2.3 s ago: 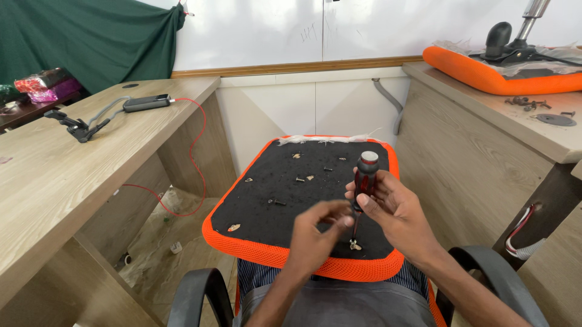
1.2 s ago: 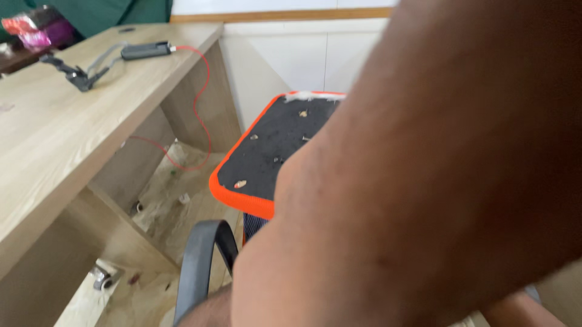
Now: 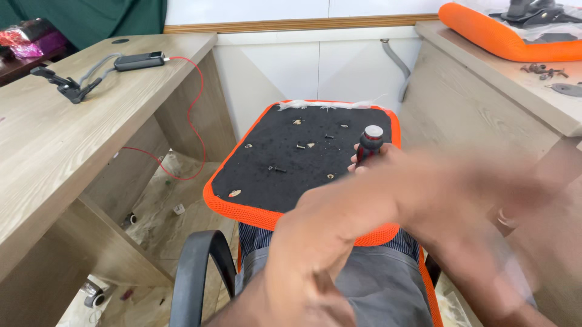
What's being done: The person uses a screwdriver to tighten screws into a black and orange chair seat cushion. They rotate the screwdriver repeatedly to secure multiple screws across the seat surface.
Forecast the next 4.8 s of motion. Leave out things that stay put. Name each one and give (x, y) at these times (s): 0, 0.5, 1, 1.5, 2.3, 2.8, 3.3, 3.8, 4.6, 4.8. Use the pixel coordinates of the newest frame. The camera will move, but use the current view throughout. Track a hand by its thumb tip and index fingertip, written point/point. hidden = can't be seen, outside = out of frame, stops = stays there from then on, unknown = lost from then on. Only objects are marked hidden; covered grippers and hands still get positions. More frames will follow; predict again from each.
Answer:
red and black screwdriver: (367, 153) (363, 156) (363, 158) (367, 154) (331, 165) (364, 154) (370, 154) stops
left hand: (410, 270)/(413, 244) (390, 267)/(396, 258) (372, 263)/(379, 272) (351, 204)/(352, 191) (352, 204)/(352, 204) (359, 205)/(357, 198) (356, 203)/(357, 199) (356, 206)/(356, 202) stops
right hand: (362, 165)/(364, 145) (356, 169)/(356, 147) (357, 171)/(356, 149) (362, 167)/(360, 145) (359, 171)/(345, 157) (364, 165)/(358, 147) (366, 164)/(365, 141) (361, 167)/(358, 144) (364, 163)/(364, 151) (360, 167)/(363, 149)

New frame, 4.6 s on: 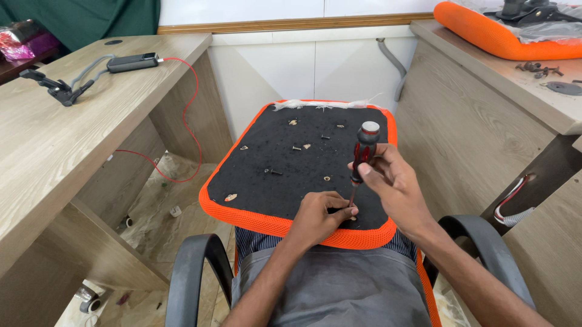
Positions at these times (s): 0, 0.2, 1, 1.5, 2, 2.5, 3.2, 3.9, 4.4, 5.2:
red and black screwdriver: (363, 156) (366, 159) (363, 159) (370, 160) (371, 158) (377, 164) (385, 173) (385, 174) (384, 174) (388, 166)
right hand: (361, 168)/(361, 155) (358, 171)/(360, 153) (361, 173)/(361, 154) (363, 169)/(376, 140) (368, 162)/(377, 117) (382, 153)/(384, 129) (383, 155)/(398, 152) (381, 150)/(397, 153) (375, 155)/(396, 156) (394, 136)/(389, 131)

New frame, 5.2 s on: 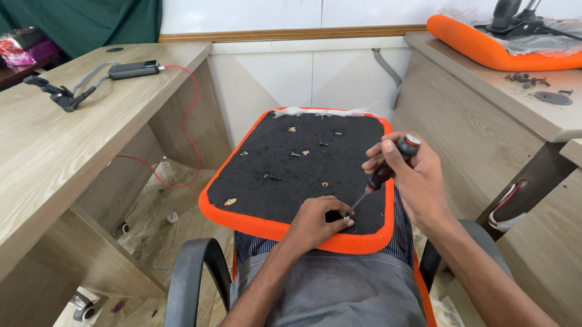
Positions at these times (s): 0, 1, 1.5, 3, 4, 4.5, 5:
red and black screwdriver: (384, 172) (374, 165) (374, 163) (372, 161) (374, 164) (373, 163) (366, 159)
right hand: (390, 142)/(385, 138) (385, 153)/(372, 140) (382, 156)/(373, 135) (385, 155)/(374, 134) (376, 155)/(372, 132) (388, 152)/(374, 131) (362, 165)/(366, 149)

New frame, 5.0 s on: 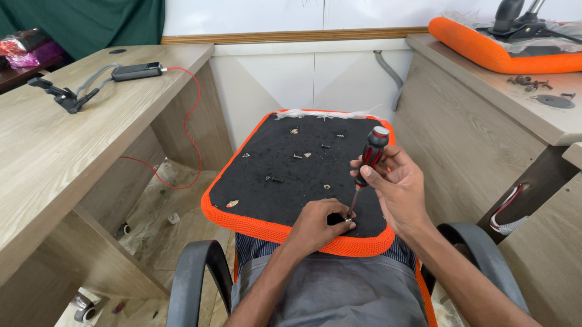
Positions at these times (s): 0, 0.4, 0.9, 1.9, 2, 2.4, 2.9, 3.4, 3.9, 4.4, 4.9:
right hand: (364, 168)/(368, 151) (363, 157)/(355, 147) (362, 167)/(359, 154) (367, 165)/(356, 155) (365, 165)/(356, 154) (363, 166)/(351, 156) (354, 168)/(351, 157) (356, 168)/(353, 153) (358, 169)/(357, 153) stops

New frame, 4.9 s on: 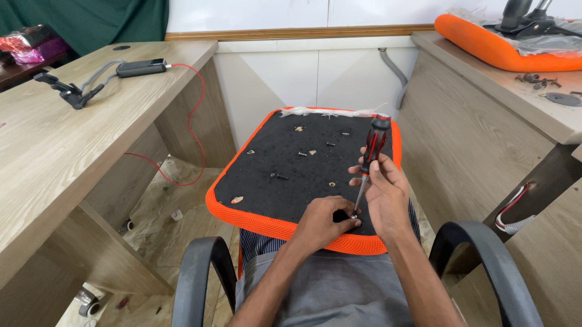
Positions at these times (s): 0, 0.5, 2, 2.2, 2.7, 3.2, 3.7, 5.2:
right hand: (373, 163)/(364, 152) (363, 167)/(359, 152) (363, 167)/(362, 151) (373, 164)/(368, 151) (370, 165)/(364, 149) (363, 167)/(361, 149) stops

